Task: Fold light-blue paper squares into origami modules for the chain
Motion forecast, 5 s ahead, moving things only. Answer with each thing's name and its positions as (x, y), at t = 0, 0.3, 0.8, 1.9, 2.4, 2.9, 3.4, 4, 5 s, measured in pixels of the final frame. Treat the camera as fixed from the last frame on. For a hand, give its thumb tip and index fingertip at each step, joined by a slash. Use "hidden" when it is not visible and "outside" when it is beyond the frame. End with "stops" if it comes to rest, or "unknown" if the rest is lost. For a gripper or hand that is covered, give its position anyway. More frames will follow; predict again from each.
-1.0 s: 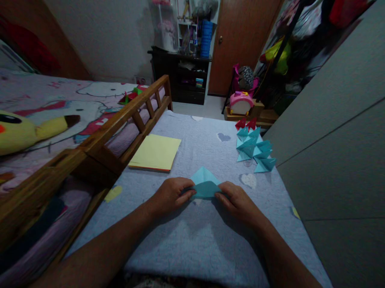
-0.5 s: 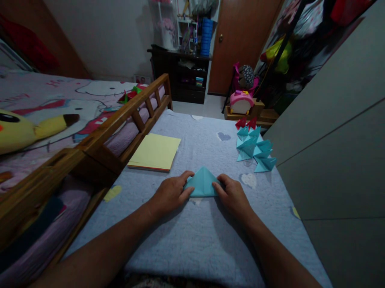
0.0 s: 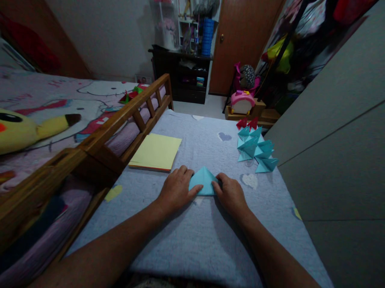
light-blue paper square: (204, 182) (203, 183) (206, 185) (207, 192) (201, 199) (200, 202) (199, 202) stops
left hand: (200, 185)/(194, 177) (199, 187)/(195, 175) (198, 185)/(194, 188) (201, 186)/(193, 195) (205, 185)/(206, 182) (206, 183)/(205, 185) (206, 182)/(204, 187) stops
right hand: (214, 182)/(214, 182) (213, 183)/(213, 184) (217, 184)/(216, 171) (213, 180)/(219, 191) (210, 186)/(213, 195) (209, 187)/(212, 196) stops

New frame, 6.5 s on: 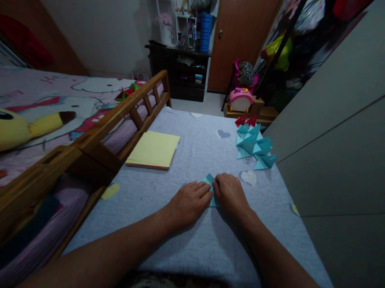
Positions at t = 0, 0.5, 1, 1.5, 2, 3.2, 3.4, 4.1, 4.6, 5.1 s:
left hand: (210, 201)/(213, 197) (211, 203)/(215, 196) (212, 204)/(215, 196) (212, 203)/(215, 197) (206, 207)/(213, 198) (183, 212)/(190, 202) (182, 213)/(189, 203) (180, 212)/(186, 204) (172, 213)/(179, 206) (200, 220)/(206, 208)
right hand: (215, 182)/(216, 186) (217, 181)/(217, 185) (218, 182)/(218, 183) (216, 189)/(211, 190) (216, 199)/(206, 196) (192, 232)/(190, 199) (195, 233)/(192, 200) (229, 238)/(223, 207) (245, 237)/(240, 211) (207, 235)/(202, 205)

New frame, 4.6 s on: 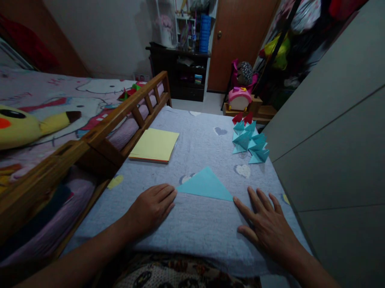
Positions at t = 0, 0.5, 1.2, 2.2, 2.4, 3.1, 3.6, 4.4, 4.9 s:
light-blue paper square: (206, 185) (206, 180) (206, 185) (205, 186) (204, 181) (204, 175) (204, 173) (205, 172) (204, 176)
left hand: (171, 201)/(178, 195) (196, 207)/(203, 196) (173, 201)/(179, 194) (196, 194)/(199, 164) (198, 192)/(201, 166) (197, 186)/(203, 162) (195, 186)/(200, 181) (199, 192)/(199, 164) (194, 177)/(195, 161)
right hand: (239, 224)/(235, 200) (203, 220)/(199, 194) (236, 227)/(230, 203) (216, 178)/(212, 175) (218, 176)/(214, 173) (217, 175)/(210, 168) (221, 178)/(213, 176) (223, 185)/(213, 167) (215, 184)/(209, 175)

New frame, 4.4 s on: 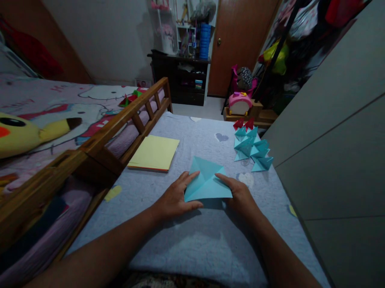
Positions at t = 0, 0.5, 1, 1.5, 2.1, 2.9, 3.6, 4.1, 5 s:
light-blue paper square: (206, 181) (206, 186) (202, 186) (199, 184) (205, 181) (206, 189) stops
left hand: (201, 204)/(201, 173) (195, 188)/(196, 170) (188, 184)/(194, 171) (183, 180)/(190, 169) (193, 216)/(200, 195) (188, 191)/(191, 189) (187, 193)/(193, 182) (194, 196)/(198, 195) (200, 207)/(209, 199)
right hand: (226, 195)/(214, 176) (217, 195)/(211, 185) (224, 191)/(214, 185) (223, 198)/(208, 193) (225, 193)/(214, 193) (224, 194)/(224, 199) (224, 190)/(222, 187) (222, 194)/(219, 192) (225, 194)/(218, 193)

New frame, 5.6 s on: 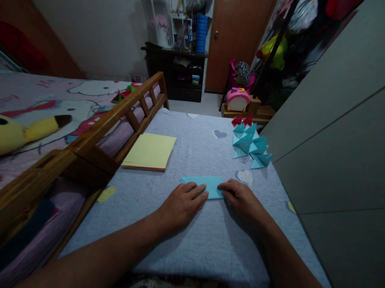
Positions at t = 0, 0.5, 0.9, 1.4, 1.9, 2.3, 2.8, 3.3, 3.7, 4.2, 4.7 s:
left hand: (202, 203)/(209, 195) (199, 202)/(208, 195) (200, 203)/(208, 195) (198, 202)/(209, 195) (198, 202)/(209, 194) (200, 203)/(209, 194) (201, 202)/(208, 193) (200, 209)/(207, 190) (200, 209)/(205, 188) (198, 214)/(199, 183) (192, 224)/(194, 201)
right hand: (224, 192)/(216, 190) (223, 193)/(215, 191) (223, 192)/(216, 190) (223, 193)/(216, 191) (223, 192)/(216, 190) (219, 193)/(216, 192) (209, 196)/(203, 189) (209, 197)/(204, 191) (209, 196)/(203, 191) (206, 204)/(199, 195) (202, 208)/(198, 195)

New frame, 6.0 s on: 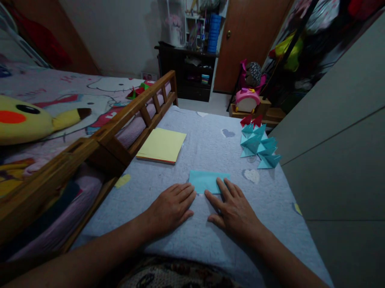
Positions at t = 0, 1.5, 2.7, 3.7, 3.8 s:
left hand: (191, 209)/(197, 195) (199, 210)/(201, 195) (196, 191)/(198, 164) (199, 190)/(206, 174) (198, 189)/(206, 172)
right hand: (209, 217)/(205, 192) (213, 210)/(205, 194) (219, 193)/(219, 167) (220, 191)/(217, 172) (220, 189)/(217, 174)

